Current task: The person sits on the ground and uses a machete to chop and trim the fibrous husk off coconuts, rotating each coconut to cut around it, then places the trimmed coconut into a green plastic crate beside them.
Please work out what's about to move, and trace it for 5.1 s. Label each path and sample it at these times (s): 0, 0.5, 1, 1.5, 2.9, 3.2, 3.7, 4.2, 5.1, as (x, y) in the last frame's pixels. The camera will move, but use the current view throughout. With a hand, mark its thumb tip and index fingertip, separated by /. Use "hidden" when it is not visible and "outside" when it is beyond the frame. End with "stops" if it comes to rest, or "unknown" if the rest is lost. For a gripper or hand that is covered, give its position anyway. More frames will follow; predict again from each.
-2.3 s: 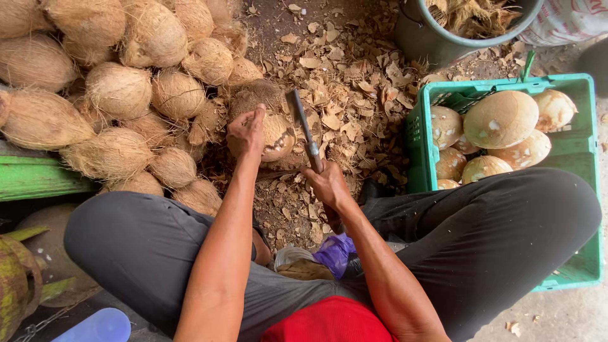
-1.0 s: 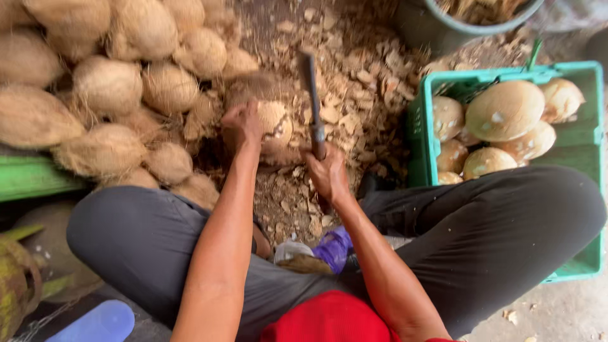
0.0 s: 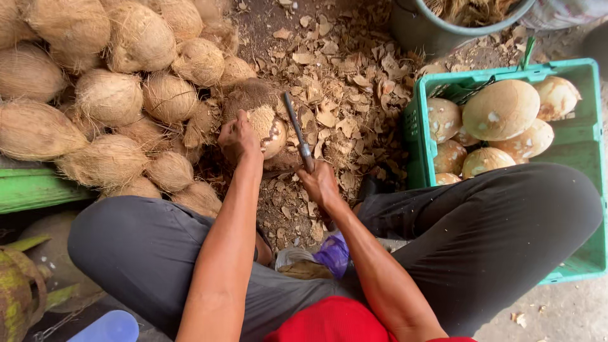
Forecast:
machete with a wooden handle: (302, 144) (305, 145) (294, 145) (308, 145) (309, 136) (299, 146) (300, 146) (308, 125) (297, 141)
left hand: (240, 113)/(244, 124) (243, 113)/(244, 122) (246, 111)/(235, 119) (261, 115)/(242, 116) (254, 110)/(247, 119) (255, 113)/(249, 118) (256, 114)/(247, 122) (258, 112)/(235, 119) (247, 124)/(237, 122)
right hand: (301, 170)/(307, 177) (301, 170)/(310, 178) (292, 174)/(299, 180) (304, 174)/(305, 178) (302, 162)/(313, 174) (298, 160)/(306, 174) (293, 173)/(298, 182) (297, 155)/(305, 169) (291, 162)/(302, 175)

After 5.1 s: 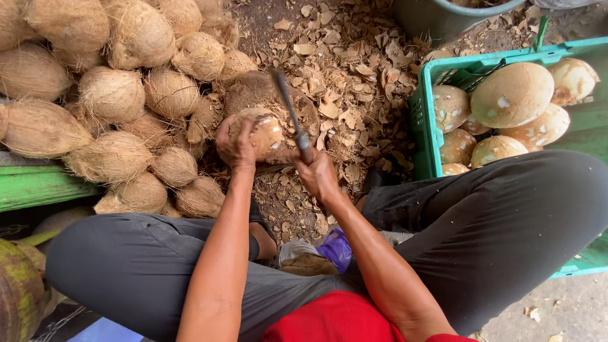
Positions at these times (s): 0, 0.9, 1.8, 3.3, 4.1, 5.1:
machete with a wooden handle: (299, 134) (295, 144) (298, 143) (310, 121) (327, 116) (303, 134)
left hand: (248, 117)/(239, 115) (252, 120)/(238, 117) (243, 127)/(237, 116) (245, 101)/(238, 101) (249, 99)/(250, 106) (252, 98)/(248, 107)
right hand: (294, 155)/(306, 169) (294, 162)/(300, 174) (295, 167)/(294, 172) (309, 148)/(314, 151) (302, 144)/(311, 163) (299, 157)/(304, 164)

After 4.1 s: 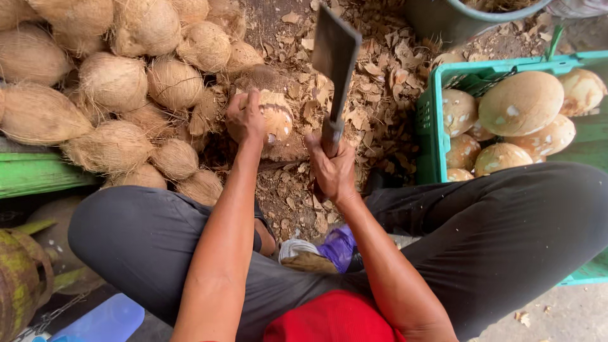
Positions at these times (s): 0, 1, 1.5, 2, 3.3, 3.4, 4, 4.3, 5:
machete with a wooden handle: (334, 116) (308, 132) (310, 121) (294, 136) (309, 132) (311, 129) (311, 134) (308, 134) (317, 122)
partly shelled coconut: (266, 119) (267, 125) (262, 124) (256, 128) (259, 129) (255, 126) (267, 129) stops
left hand: (254, 93)/(254, 101) (257, 93)/(253, 101) (247, 101)/(250, 105) (240, 98)/(242, 106) (255, 102)/(244, 111) (251, 100)/(240, 109) (256, 111)/(242, 107) stops
right hand: (308, 143)/(316, 163) (303, 156)/(307, 162) (302, 150)/(304, 159) (291, 162)/(306, 174) (305, 160)/(308, 167) (305, 156)/(312, 169) (303, 154)/(306, 165) (305, 157)/(312, 167) (305, 149)/(314, 166)

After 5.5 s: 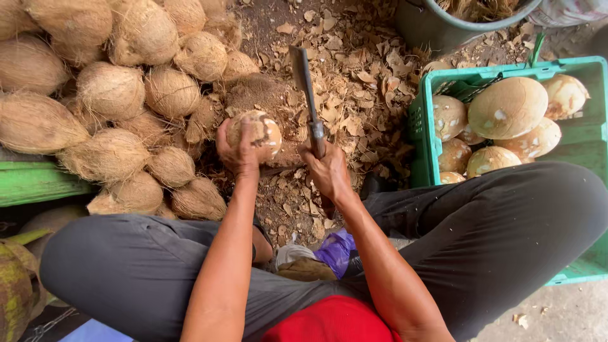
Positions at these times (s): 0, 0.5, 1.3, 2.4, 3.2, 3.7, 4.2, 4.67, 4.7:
machete with a wooden handle: (314, 122) (289, 151) (311, 136) (297, 130) (290, 147) (300, 131) (298, 152) stops
partly shelled coconut: (255, 137) (242, 141) (252, 139) (251, 140) (247, 142) (253, 141) (259, 139) stops
left hand: (242, 123)/(229, 120) (228, 121)/(211, 128) (240, 120)/(226, 123) (242, 119)/(227, 123) (237, 126)/(224, 128) (235, 129)/(233, 125) (263, 120)/(238, 119) stops
right hand: (305, 149)/(314, 163) (286, 177)/(299, 187) (293, 159)/(301, 176) (294, 160)/(302, 170) (285, 177)/(286, 182) (288, 164)/(296, 177) (295, 172)/(298, 180) (296, 177)/(306, 184) (296, 177)/(306, 184)

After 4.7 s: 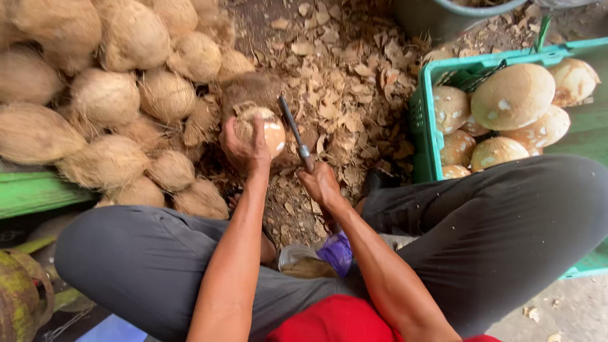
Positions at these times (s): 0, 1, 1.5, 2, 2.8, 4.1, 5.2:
machete with a wooden handle: (300, 144) (296, 134) (284, 141) (278, 141) (285, 149) (287, 143) (293, 138)
partly shelled coconut: (258, 133) (245, 134) (244, 134) (243, 135) (240, 138) (237, 139) (237, 142)
left hand: (260, 114)/(237, 117) (229, 108)/(230, 113) (226, 111)/(228, 124) (228, 110)/(225, 112) (226, 115)/(227, 118) (220, 118)/(219, 121) (229, 115)/(212, 120)
right hand: (297, 173)/(307, 180) (286, 162)/(300, 175) (279, 156)/(290, 173) (276, 164)/(288, 176) (284, 169)/(289, 180) (286, 172)/(291, 181) (292, 167)/(298, 175)

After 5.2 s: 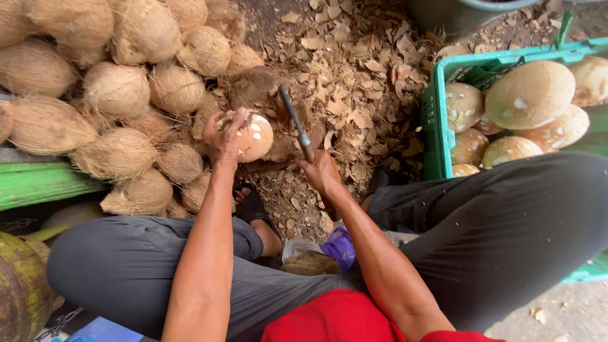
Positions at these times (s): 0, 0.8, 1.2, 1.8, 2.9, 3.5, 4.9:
partly shelled coconut: (245, 136) (242, 129) (252, 127) (252, 130) (268, 126) (262, 125) (249, 133)
left hand: (238, 108)/(221, 113) (232, 106)/(222, 108) (237, 106)/(242, 105) (236, 110)/(236, 107) (259, 98)/(252, 105) (249, 97)/(250, 105) (233, 108)/(231, 114)
right hand: (300, 162)/(306, 170) (291, 160)/(302, 171) (290, 156)/(299, 168) (286, 154)/(300, 168) (295, 155)/(307, 170) (299, 154)/(307, 168) (299, 162)/(300, 161)

